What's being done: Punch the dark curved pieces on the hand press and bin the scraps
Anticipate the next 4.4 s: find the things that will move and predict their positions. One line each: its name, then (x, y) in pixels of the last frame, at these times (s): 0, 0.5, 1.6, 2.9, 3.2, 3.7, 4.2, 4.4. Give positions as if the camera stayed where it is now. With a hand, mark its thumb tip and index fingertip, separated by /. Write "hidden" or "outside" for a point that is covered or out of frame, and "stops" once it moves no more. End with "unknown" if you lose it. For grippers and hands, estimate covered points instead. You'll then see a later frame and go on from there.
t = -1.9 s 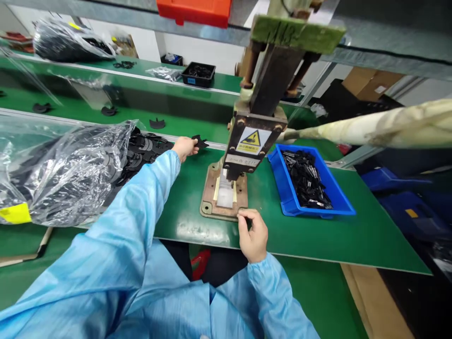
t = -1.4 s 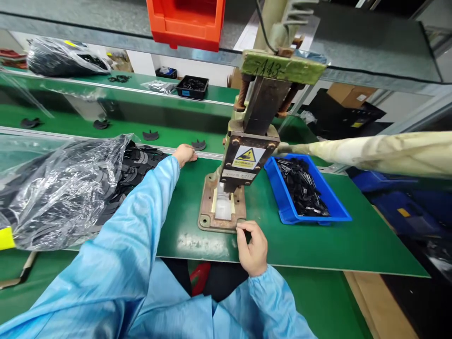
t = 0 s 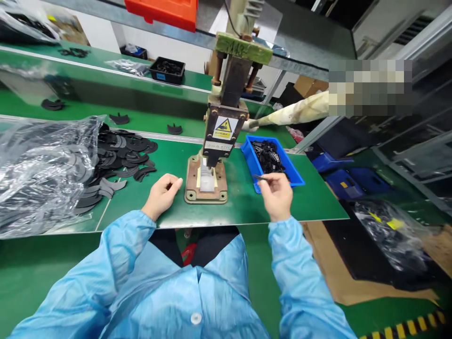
taped hand press lever: (321, 104) (321, 104) (321, 104) (321, 104) (328, 105) (261, 162) (257, 160) (257, 159)
small black clip: (261, 177) (204, 215) (192, 208) (204, 169) stops
left hand: (182, 181)/(179, 189) (199, 219)/(204, 212) (189, 209)/(193, 204) (199, 170)/(201, 169) (201, 171)/(203, 172) (203, 172)/(206, 174) (141, 169)/(138, 166) (150, 171)/(145, 166)
right hand: (261, 180)/(263, 176) (209, 216)/(207, 211) (209, 214)/(207, 205) (318, 148)/(322, 124) (383, 107)/(333, 74) (255, 193)/(260, 199) (253, 197)/(259, 201) (250, 197)/(257, 201)

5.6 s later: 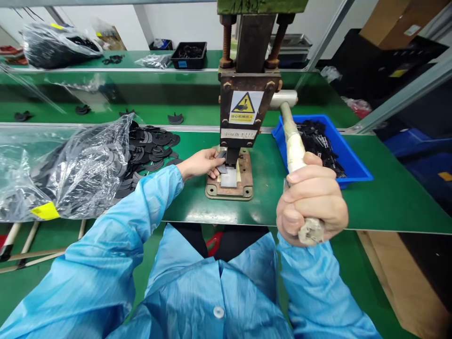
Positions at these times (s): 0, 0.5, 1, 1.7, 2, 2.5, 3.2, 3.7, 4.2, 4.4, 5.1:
taped hand press lever: (296, 155) hidden hidden (299, 147) (299, 148) (299, 151) (300, 150) (300, 150) (299, 149) (299, 150) (305, 149)
dark curved piece: hidden hidden hidden (171, 162) (177, 160) (188, 162) (194, 152) (212, 162) (213, 161) (215, 162) (215, 165)
left hand: (230, 160)/(219, 161) (231, 163)/(220, 163) (231, 164)/(226, 163) (163, 172)/(164, 164) (177, 165)/(176, 161) (182, 165)/(186, 164) (202, 155)/(198, 157) (220, 163)/(215, 164) (223, 164)/(219, 163) (224, 164)/(218, 164) (224, 165)/(219, 167)

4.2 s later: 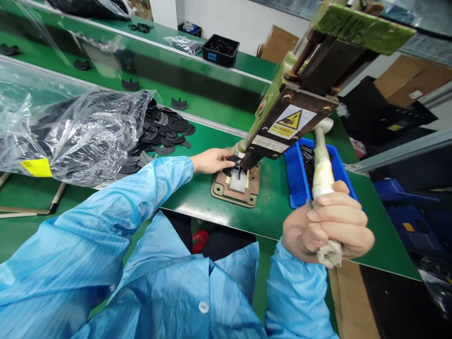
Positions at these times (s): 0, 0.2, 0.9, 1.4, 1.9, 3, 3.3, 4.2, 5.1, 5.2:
taped hand press lever: (323, 175) (324, 176) (334, 178) outside stops
small black clip: (239, 169) (239, 169) (239, 169) (236, 176) (234, 209) (231, 209) (214, 150) (219, 113) stops
dark curved piece: (239, 172) (239, 172) (239, 172) (234, 178) (231, 212) (226, 210) (214, 150) (229, 118) hidden hidden
dark curved piece: (230, 163) (231, 164) (230, 167) (222, 175) (214, 207) (222, 208) (212, 150) (229, 118) hidden hidden
small black clip: hidden hidden hidden hidden hidden hidden hidden hidden (347, 184) (338, 195)
left hand: (238, 167)/(233, 165) (238, 168)/(232, 166) (237, 168)/(231, 169) (232, 173)/(223, 177) (230, 206)/(222, 206) (231, 199)/(219, 197) (218, 144)/(209, 149) (218, 156)/(213, 164) (215, 154)/(211, 163) (212, 152)/(209, 156)
right hand: (322, 232)/(319, 232) (326, 229)/(319, 232) (353, 228)/(356, 207) (299, 184)/(317, 170) (225, 207)/(228, 205) (235, 211)/(236, 203) (274, 210)/(276, 203) (316, 197)/(309, 192) (334, 180)/(339, 184) (330, 187)/(333, 188)

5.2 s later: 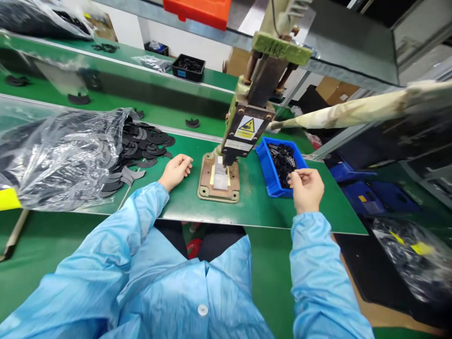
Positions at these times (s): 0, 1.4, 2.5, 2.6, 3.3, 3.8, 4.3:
taped hand press lever: (364, 108) (364, 108) (342, 142) (338, 148) (278, 164) stops
small black clip: (293, 177) (214, 219) (222, 170) stops
dark curved piece: hidden hidden hidden hidden hidden (165, 153) (207, 164)
left hand: (193, 158)/(191, 163) (213, 226)/(218, 213) (219, 172)/(218, 173) (219, 172)/(218, 173) (209, 167)/(211, 165) (160, 156)/(164, 152) (209, 162)/(200, 163)
right hand: (290, 173)/(293, 173) (224, 221)/(223, 216) unknown

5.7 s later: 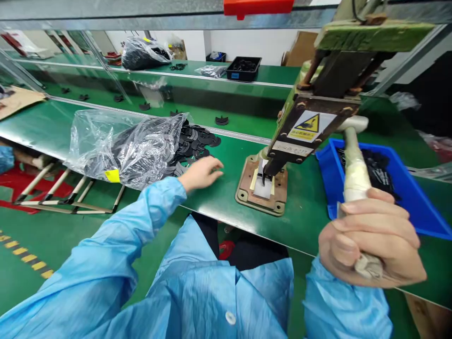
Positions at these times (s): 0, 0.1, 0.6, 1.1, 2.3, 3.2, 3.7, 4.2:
taped hand press lever: (357, 177) (357, 177) (356, 180) (356, 183) (357, 185) outside stops
small black clip: (264, 177) (264, 177) (264, 177) (264, 177) (264, 177) (259, 187) (259, 214) (252, 206)
dark curved piece: (263, 179) (263, 179) (263, 179) (263, 179) (263, 179) (258, 188) (257, 214) (249, 207)
dark curved piece: (203, 153) (202, 154) (205, 155) (227, 156) (254, 172) (247, 186) (243, 207) (247, 208)
left hand: (222, 173)/(223, 170) (206, 164)/(208, 158) (202, 157)/(203, 153) (225, 159)/(224, 159) (261, 176)/(252, 173) (253, 184)/(240, 187) (249, 208)/(237, 208) (246, 206)/(231, 209)
right hand: (329, 233)/(336, 239) (332, 235)/(337, 239) (334, 233)/(338, 241) (336, 233)/(339, 242) (343, 234)/(342, 243) (295, 194)/(308, 178) (246, 213)/(248, 212) (248, 218)/(244, 210)

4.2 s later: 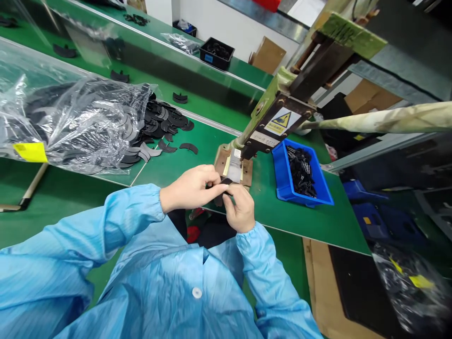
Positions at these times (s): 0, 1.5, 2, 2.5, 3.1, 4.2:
small black clip: (226, 188) (231, 116) stops
dark curved piece: (224, 189) (231, 117) stops
dark curved piece: (220, 190) (231, 117) stops
small black clip: hidden hidden hidden hidden (313, 174) (258, 204)
left hand: (227, 186)/(213, 190) (228, 124)/(225, 123) (199, 167)/(197, 154) (197, 163)/(193, 157) (195, 157)/(192, 153) (217, 215)/(226, 203)
right hand: (225, 198)/(222, 191) (261, 205)/(260, 200) (281, 193)/(278, 189) (291, 176)/(296, 174) (313, 173)/(313, 173) (258, 208)/(260, 203)

